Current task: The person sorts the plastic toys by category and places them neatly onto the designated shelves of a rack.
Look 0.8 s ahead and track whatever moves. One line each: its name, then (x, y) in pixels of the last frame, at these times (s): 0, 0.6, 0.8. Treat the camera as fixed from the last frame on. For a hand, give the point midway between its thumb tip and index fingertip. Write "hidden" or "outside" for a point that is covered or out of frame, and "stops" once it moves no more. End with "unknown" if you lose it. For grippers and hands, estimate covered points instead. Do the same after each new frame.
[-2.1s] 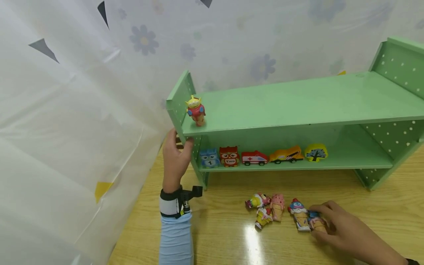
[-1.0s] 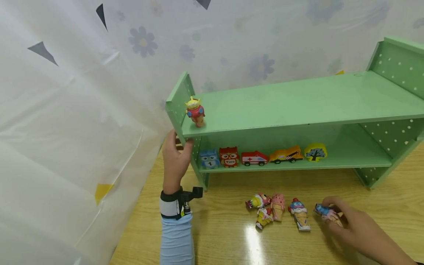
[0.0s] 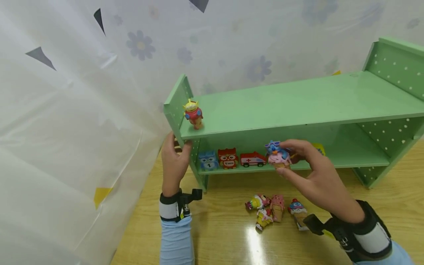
blue Stitch ice cream figure: (278, 156) (239, 117) (225, 107)
right hand: (283, 158) (241, 116) (229, 105)

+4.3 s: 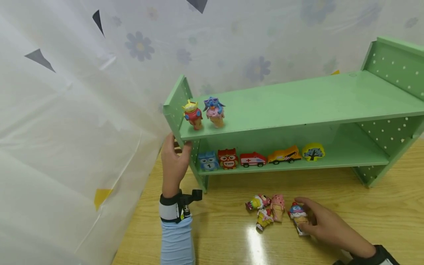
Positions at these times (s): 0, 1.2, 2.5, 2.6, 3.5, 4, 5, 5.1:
red-hatted blue monster ice cream figure: (299, 216) (277, 138) (238, 107) stops
right hand: (297, 212) (279, 137) (240, 107) (242, 107) (309, 163) (296, 195) (277, 201) (276, 201)

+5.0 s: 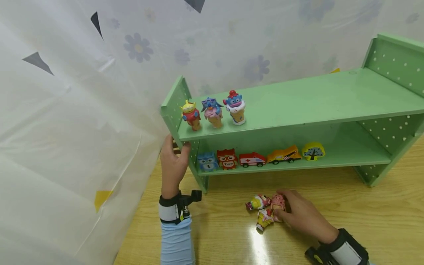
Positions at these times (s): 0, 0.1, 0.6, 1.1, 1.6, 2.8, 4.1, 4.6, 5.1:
pink pig ice cream figure: (278, 205) (278, 204) (277, 203) (287, 198) (287, 147) (260, 104) stops
right hand: (277, 201) (276, 201) (273, 202) (282, 194) (285, 145) (259, 99) (272, 195) (259, 200) (254, 205)

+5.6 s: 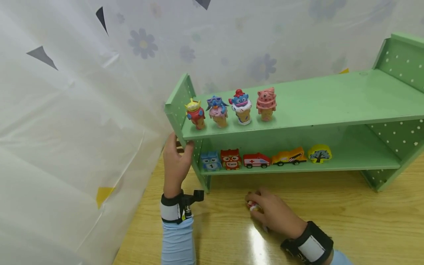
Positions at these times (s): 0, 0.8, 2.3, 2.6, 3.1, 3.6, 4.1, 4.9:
pink bear ice cream figure: (253, 206) (298, 134) (293, 99) stops
yellow and white ice cream figure: (270, 226) (270, 226) (270, 226) (270, 226) (270, 226) (270, 226) (272, 222) (280, 212)
right hand: (249, 205) (294, 138) (308, 93) (319, 142) (293, 196) (274, 211) (269, 221) (273, 208)

